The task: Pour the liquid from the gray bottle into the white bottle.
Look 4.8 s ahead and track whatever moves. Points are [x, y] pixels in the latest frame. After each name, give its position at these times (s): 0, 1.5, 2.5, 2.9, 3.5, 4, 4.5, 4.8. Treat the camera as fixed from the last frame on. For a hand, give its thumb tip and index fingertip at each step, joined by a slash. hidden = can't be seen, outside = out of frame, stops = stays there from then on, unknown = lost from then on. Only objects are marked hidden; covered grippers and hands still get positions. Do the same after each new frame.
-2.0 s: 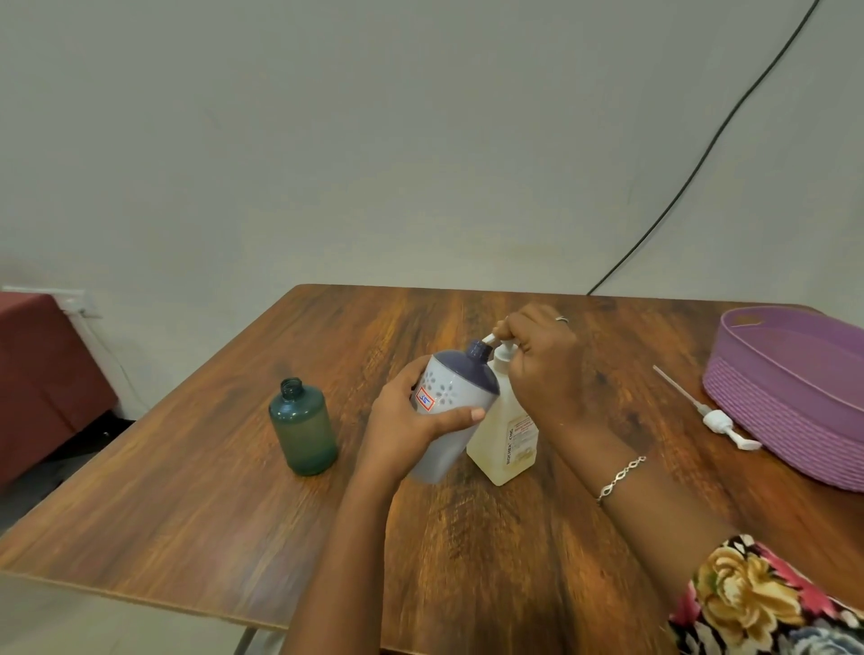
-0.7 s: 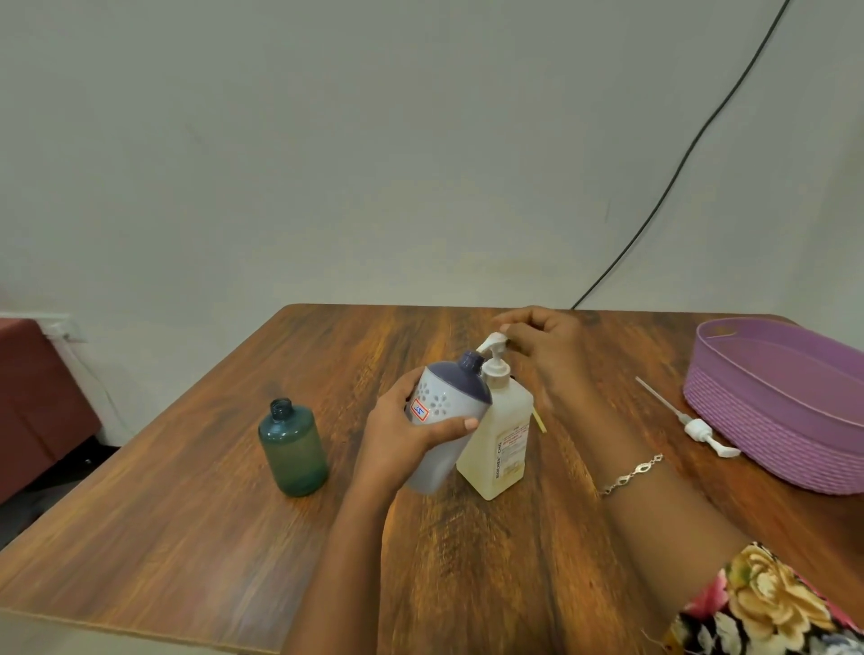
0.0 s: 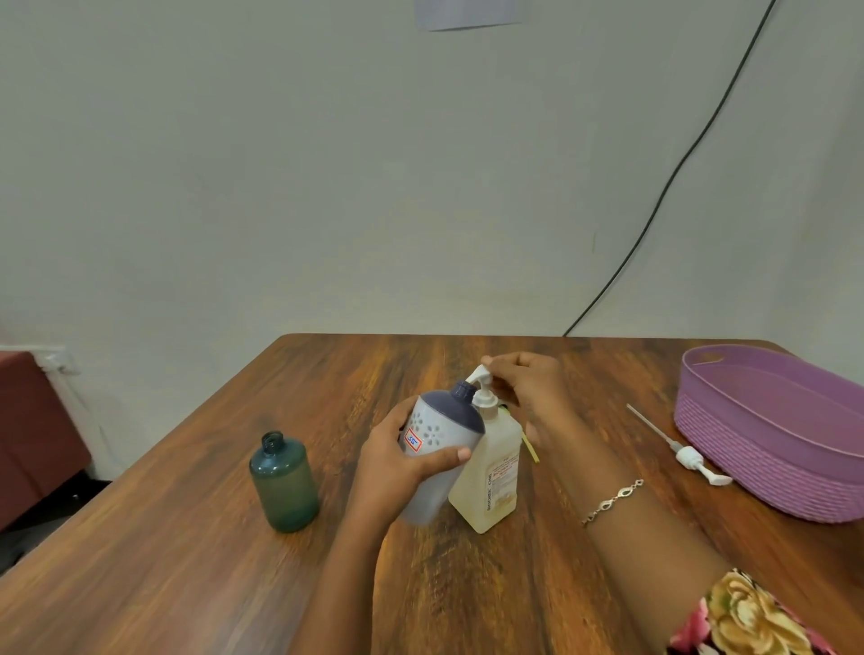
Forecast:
left hand: [472, 452]/[434, 395] [466, 445]/[436, 397] [472, 441]/[437, 396] [469, 443]/[440, 399] [469, 439]/[437, 394] stops
right hand: [482, 363]/[484, 370] [474, 369]/[488, 377] [474, 368]/[486, 374] [476, 373]/[484, 378] [475, 366]/[490, 373] [469, 365]/[482, 367] [474, 362]/[478, 356] [472, 370]/[463, 370]

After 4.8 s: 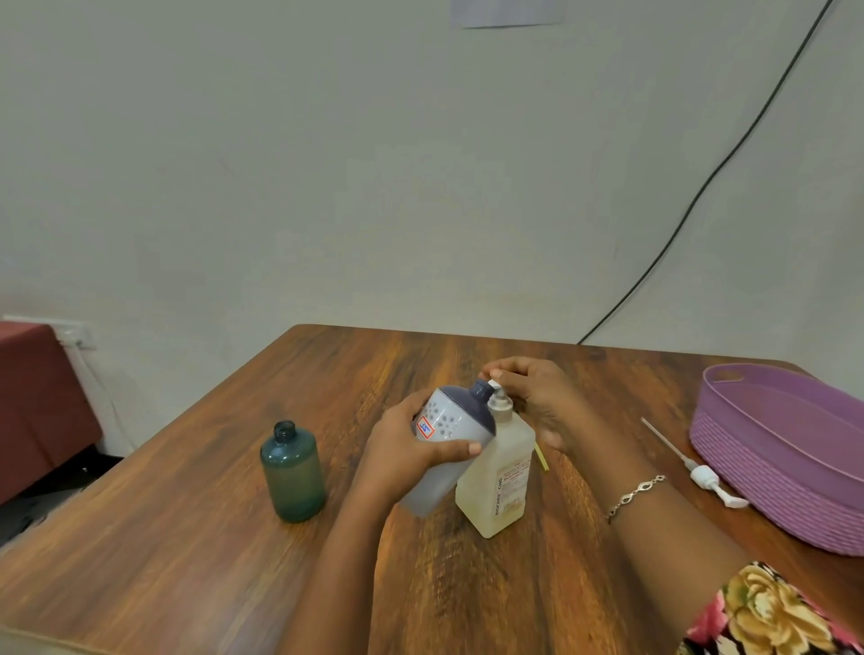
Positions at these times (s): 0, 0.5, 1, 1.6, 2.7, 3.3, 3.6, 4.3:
right hand: [490, 375]/[481, 375] [491, 377]/[476, 374] [488, 377]/[473, 375] [490, 370]/[478, 371] [489, 367]/[482, 374] [484, 373]/[470, 364] [489, 367]/[475, 350] [488, 376]/[474, 371]

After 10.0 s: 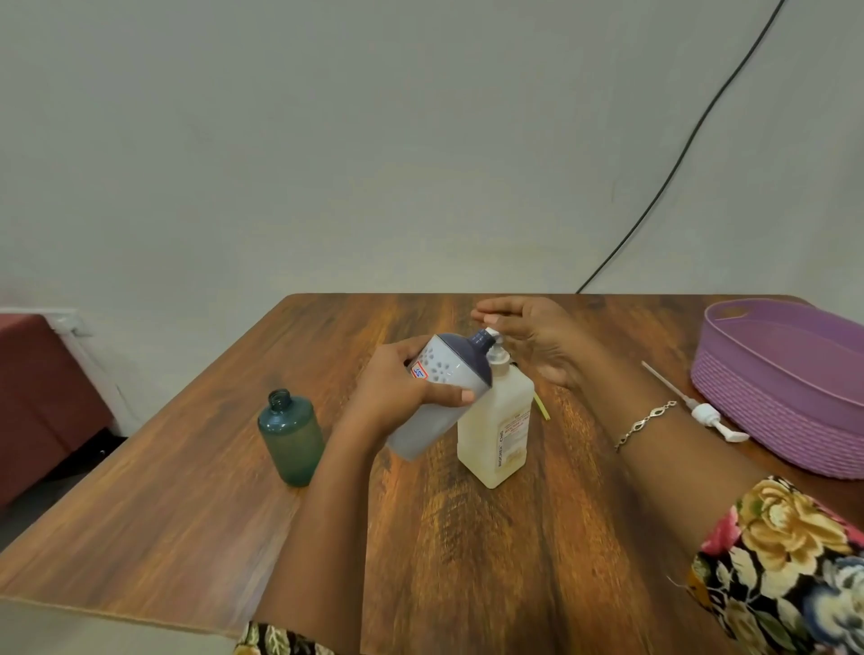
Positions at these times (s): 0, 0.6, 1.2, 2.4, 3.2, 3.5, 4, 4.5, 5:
right hand: [482, 322]/[474, 311] [483, 320]/[471, 311] [481, 323]/[474, 325] [479, 324]/[476, 334] [483, 314]/[480, 329] [478, 325]/[472, 341] stops

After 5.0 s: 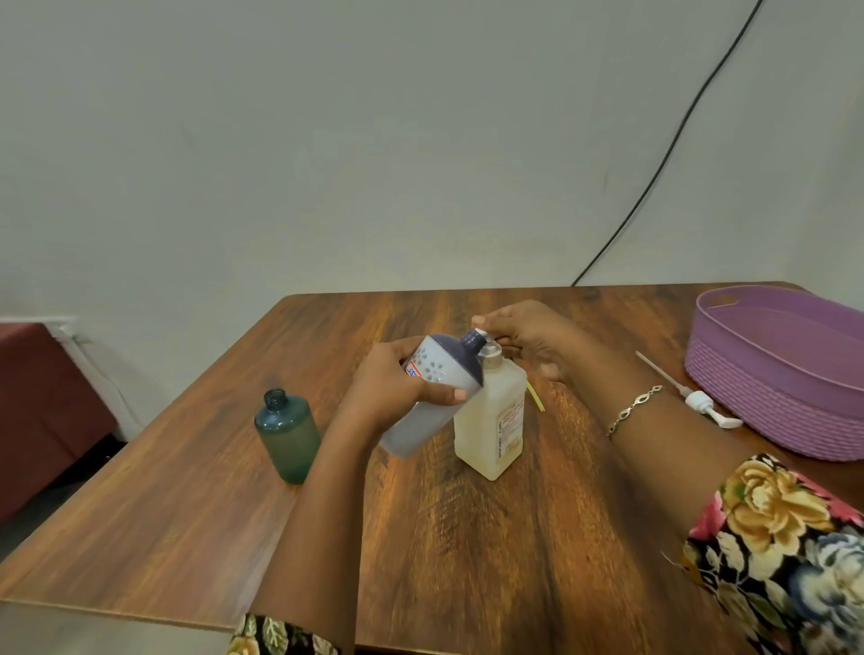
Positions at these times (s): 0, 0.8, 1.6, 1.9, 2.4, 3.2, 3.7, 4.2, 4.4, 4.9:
right hand: [471, 323]/[471, 336] [472, 313]/[470, 321] [472, 322]/[455, 321] [470, 316]/[456, 322] [469, 317]/[455, 322] [470, 322]/[457, 340] [472, 322]/[457, 338] [470, 322]/[462, 340] [472, 313]/[467, 322] [471, 314]/[464, 316]

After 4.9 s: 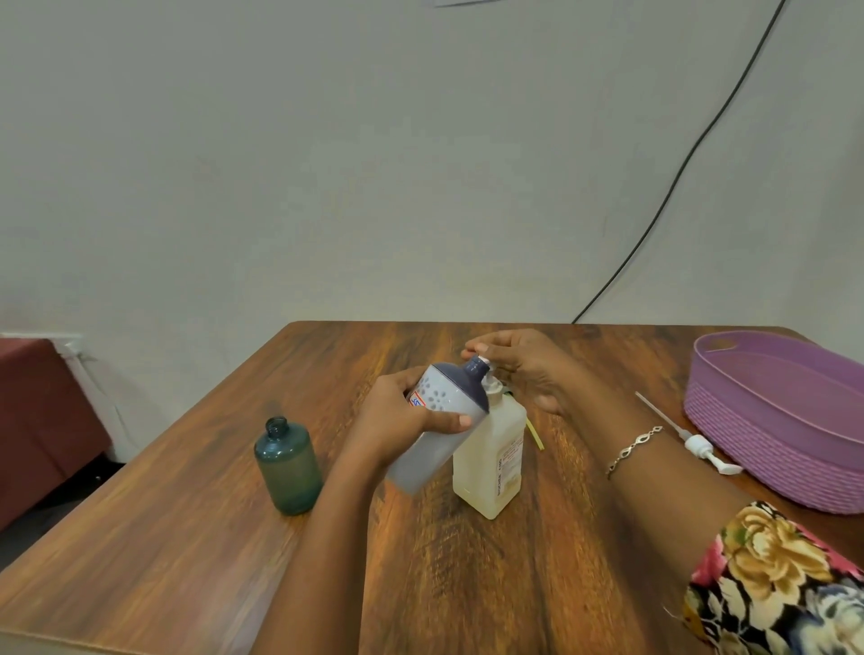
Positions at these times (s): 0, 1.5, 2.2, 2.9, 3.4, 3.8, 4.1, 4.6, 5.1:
right hand: [472, 350]/[465, 352] [473, 349]/[467, 356] [471, 354]/[458, 362] [471, 359]/[463, 371] [469, 359]/[463, 371] [472, 350]/[464, 361] [471, 357]/[459, 366] [511, 362]/[483, 349] [497, 376]/[477, 374]

